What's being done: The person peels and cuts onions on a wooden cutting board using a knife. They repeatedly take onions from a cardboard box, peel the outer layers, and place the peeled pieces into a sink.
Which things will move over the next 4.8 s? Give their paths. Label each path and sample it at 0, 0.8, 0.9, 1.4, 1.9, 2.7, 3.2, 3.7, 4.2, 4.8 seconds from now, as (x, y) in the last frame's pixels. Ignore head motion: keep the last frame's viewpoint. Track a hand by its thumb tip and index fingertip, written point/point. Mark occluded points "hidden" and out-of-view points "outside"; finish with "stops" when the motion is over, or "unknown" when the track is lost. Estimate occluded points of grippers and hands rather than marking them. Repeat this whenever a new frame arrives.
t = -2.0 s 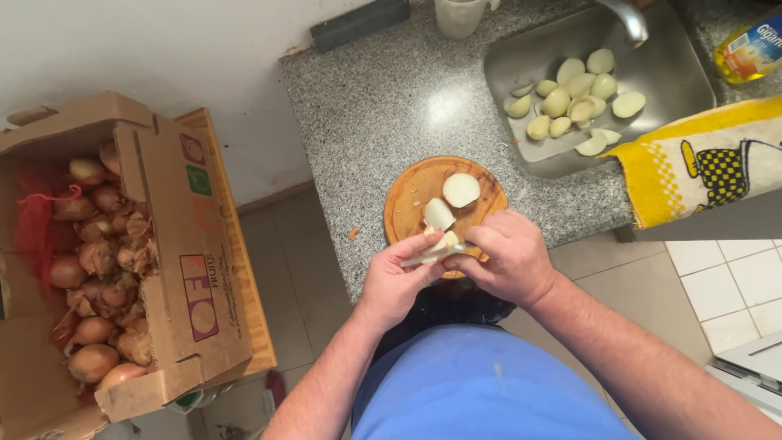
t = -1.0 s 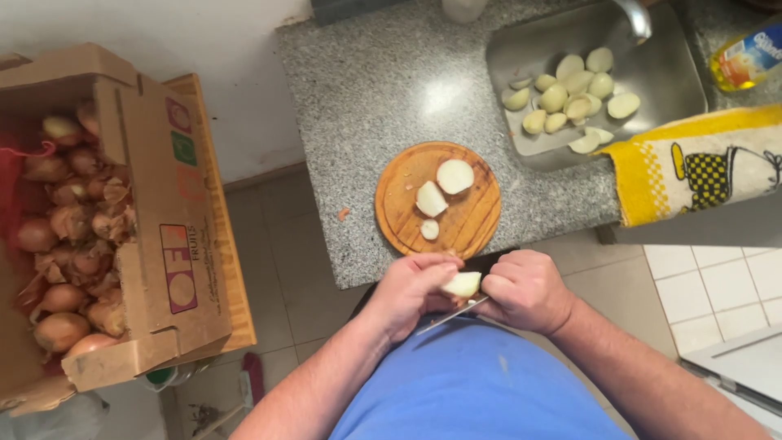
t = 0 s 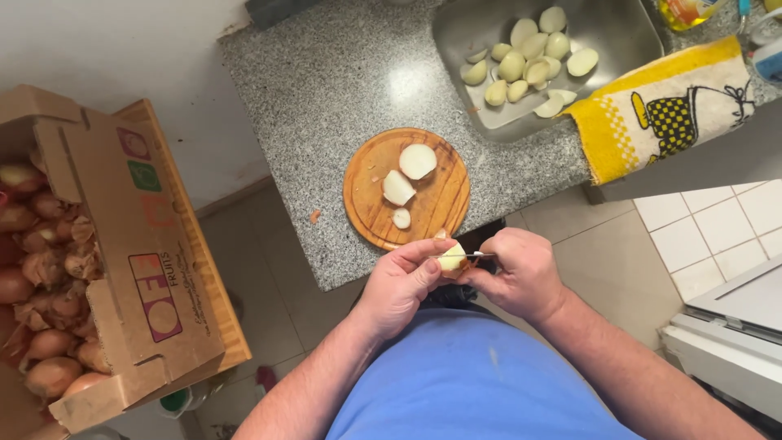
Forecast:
kitchen knife: (474, 255) (445, 309) (451, 301) (467, 241) (494, 230) (489, 242) (470, 249) (469, 228) (438, 214) (452, 232)
onion quarter: (451, 258) (429, 234) (454, 194) (501, 113) stops
onion quarter: (397, 187) (397, 187) (397, 187) (397, 187) (397, 187) (397, 187) (397, 187) (381, 175) (415, 226) (424, 242)
left hand: (439, 261)/(449, 240) (419, 221)/(427, 214) (439, 179)/(450, 177) (399, 218)/(407, 244) (423, 238)/(450, 258) (430, 259)/(453, 237) (390, 220)/(386, 206) (387, 192)/(381, 173) (423, 248)/(414, 210) (432, 261)/(422, 228)
right hand: (456, 271)/(480, 260) (454, 298)/(484, 296) (457, 291)/(485, 291) (462, 274)/(472, 253) (465, 265)/(470, 261) (466, 269)/(470, 264) (460, 279)/(465, 254) (477, 245)/(473, 251) (423, 235)/(442, 218) (430, 249)/(454, 236)

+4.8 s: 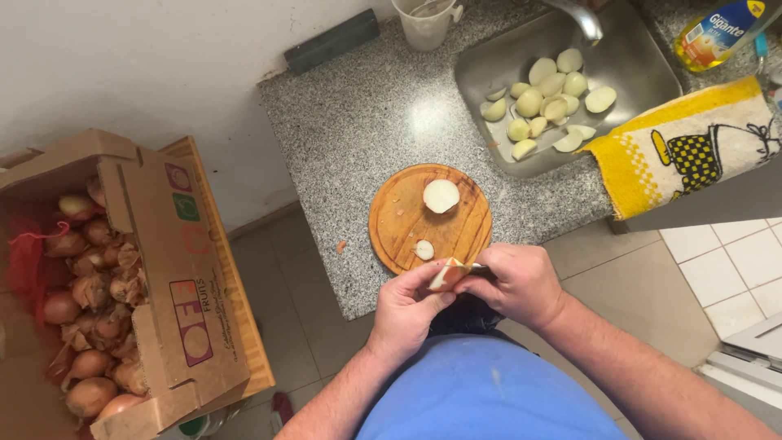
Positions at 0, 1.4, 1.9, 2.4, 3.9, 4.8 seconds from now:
kitchen knife: (477, 266) (466, 269) (455, 283) (477, 276) (454, 337) (481, 285)
onion quarter: (448, 275) (447, 286) (443, 291) (449, 279) (457, 298) (495, 118)
left hand: (456, 295)/(447, 261) (455, 304)/(452, 271) (452, 307)/(455, 276) (455, 298)/(449, 261) (453, 289)/(459, 286) (415, 229)/(412, 216)
right hand: (455, 284)/(478, 270) (458, 300)/(481, 285) (456, 295)/(482, 292) (464, 311)/(488, 284) (473, 326)/(500, 313) (478, 314)/(499, 306)

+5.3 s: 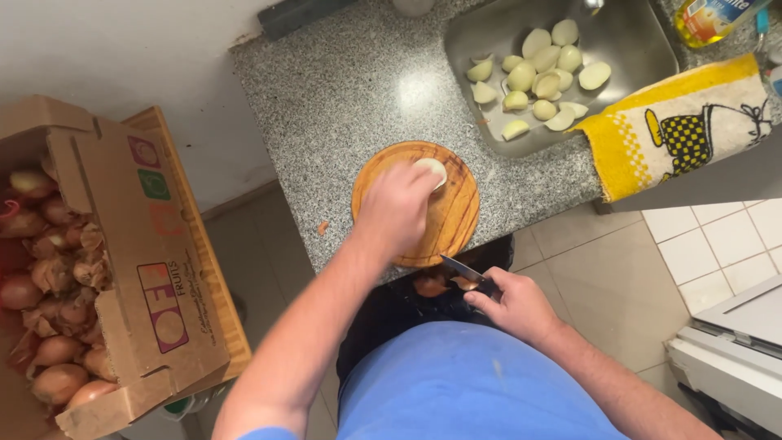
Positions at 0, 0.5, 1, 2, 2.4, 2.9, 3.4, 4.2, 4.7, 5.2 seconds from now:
kitchen knife: (468, 271) (506, 240) (476, 261) (468, 268) (445, 293) (457, 254) (449, 294) (471, 280) (522, 267) (527, 273)
onion half: (429, 175) (440, 216) (450, 275) (445, 267) (436, 241) (446, 240) (442, 261) hidden hidden hidden
left hand: (430, 191)/(440, 186) (449, 241)/(448, 203) (453, 301)/(458, 264) (454, 284)/(446, 253) (443, 260)/(437, 242) (449, 257)/(446, 234) (437, 263)/(446, 239) (448, 125)/(451, 115) (469, 244)/(465, 225) (415, 207)/(391, 180)
right hand: (467, 295)/(483, 289) (483, 265)/(497, 259) (465, 286)/(481, 278) (461, 273)/(485, 287) (437, 292)/(466, 294) (455, 260)/(470, 268) (461, 287)/(480, 282) (467, 301)/(485, 295) (507, 286)/(519, 292) (515, 287)/(521, 296)

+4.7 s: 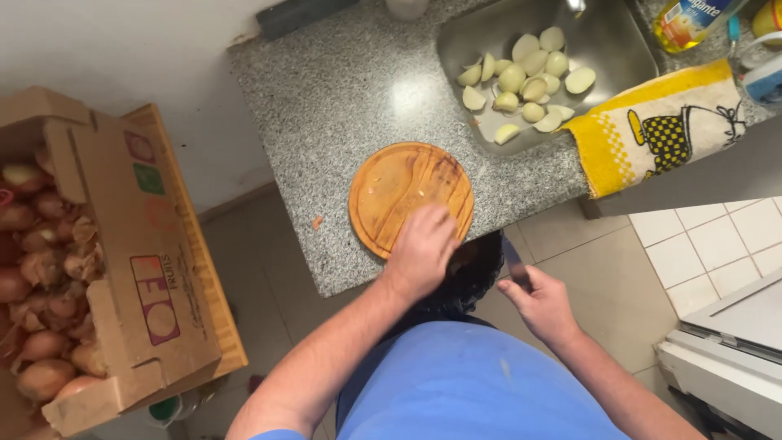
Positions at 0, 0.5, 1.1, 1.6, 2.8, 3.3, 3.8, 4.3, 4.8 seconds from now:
kitchen knife: (513, 263) (518, 268) (466, 204) hidden hidden hidden hidden (413, 222) (408, 230)
whole brown onion: hidden hidden hidden hidden hidden (45, 345) (76, 310) (385, 224) (383, 220)
left hand: (461, 239)/(457, 220) (408, 203)/(385, 176) (403, 223)/(392, 199) (403, 263)/(403, 255) outside (58, 372)/(45, 365) (96, 331)/(40, 300) (387, 243)/(386, 203) (400, 240)/(365, 211)
right hand: (499, 282)/(510, 287) (507, 282)/(512, 291) (491, 225)/(495, 226) (490, 219)/(496, 219) unknown

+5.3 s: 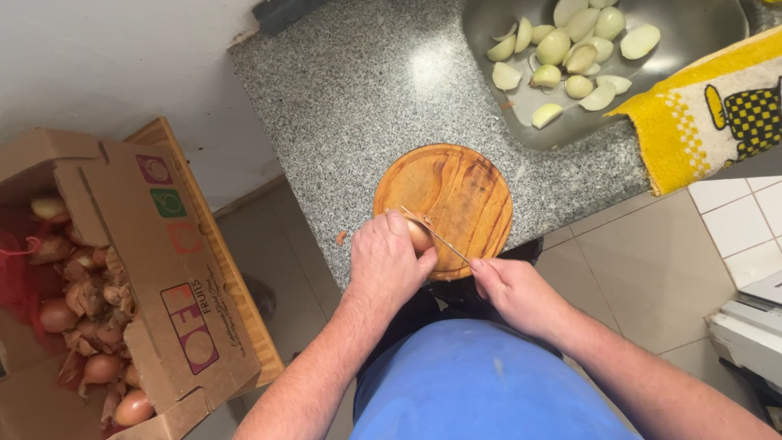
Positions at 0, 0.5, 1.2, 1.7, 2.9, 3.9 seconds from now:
kitchen knife: (440, 238) (426, 215) (426, 219) (429, 223) (437, 245) (494, 231)
whole brown onion: (415, 235) (420, 234) (419, 234) (416, 243) (424, 244) (438, 233)
left hand: (437, 251)/(394, 220) (446, 247)/(396, 216) (447, 252)/(397, 218) (442, 260)/(398, 236) (446, 256)/(409, 241) (451, 265)/(430, 204)
right hand: (473, 257)/(482, 294) (460, 240)/(471, 277) (452, 242)/(467, 277) (452, 243)/(465, 269) (465, 265)/(474, 291) (528, 249)/(541, 278)

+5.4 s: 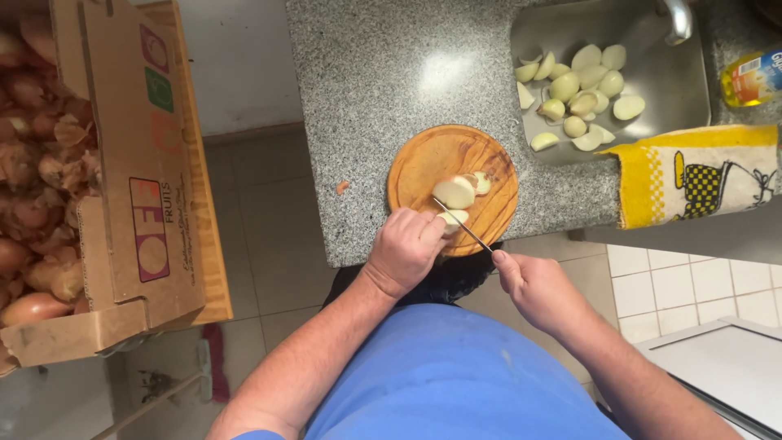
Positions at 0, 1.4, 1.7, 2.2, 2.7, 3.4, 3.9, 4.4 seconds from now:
kitchen knife: (464, 225) (500, 246) (490, 260) (502, 262) (480, 281) (471, 346) (478, 273) (513, 214)
onion quarter: hidden (455, 246) (470, 254) (478, 263) (472, 263) (466, 276) (596, 123) hidden
onion quarter: (455, 219) (473, 220) (473, 220) (473, 220) (473, 220) (473, 220) (473, 220) (479, 215)
left hand: (451, 230)/(442, 224) (453, 265)/(447, 230) (468, 275)/(464, 239) (478, 287)/(471, 253) (470, 282)/(461, 249) (465, 262)/(469, 256) (504, 118)/(491, 85) (474, 223)/(472, 205)
right hand: (498, 252)/(509, 292) (473, 261)/(492, 243) (492, 262)/(511, 274) (497, 276)/(509, 274) (498, 281)/(509, 291) (501, 334)/(522, 339) (479, 296)/(488, 287) (520, 246)/(519, 239)

